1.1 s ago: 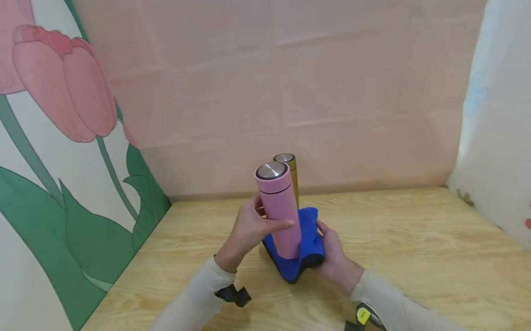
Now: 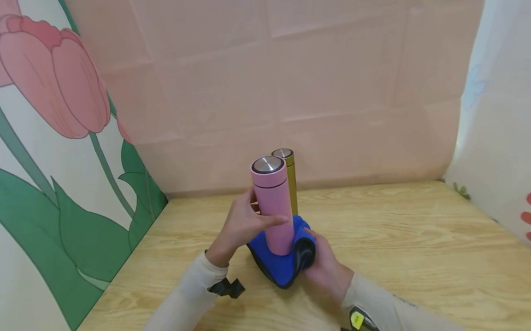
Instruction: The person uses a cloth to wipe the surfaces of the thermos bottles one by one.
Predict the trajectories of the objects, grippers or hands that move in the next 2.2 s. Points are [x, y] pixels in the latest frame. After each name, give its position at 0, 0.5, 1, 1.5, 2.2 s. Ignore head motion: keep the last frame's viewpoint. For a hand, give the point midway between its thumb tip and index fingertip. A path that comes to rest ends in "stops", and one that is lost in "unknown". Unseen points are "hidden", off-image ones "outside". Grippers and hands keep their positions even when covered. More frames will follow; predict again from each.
blue cloth with black edging: [282, 257] [281, 261] [268, 270] [279, 260] [272, 264]
right hand: [311, 228] [309, 229] [299, 239] [310, 231] [303, 234]

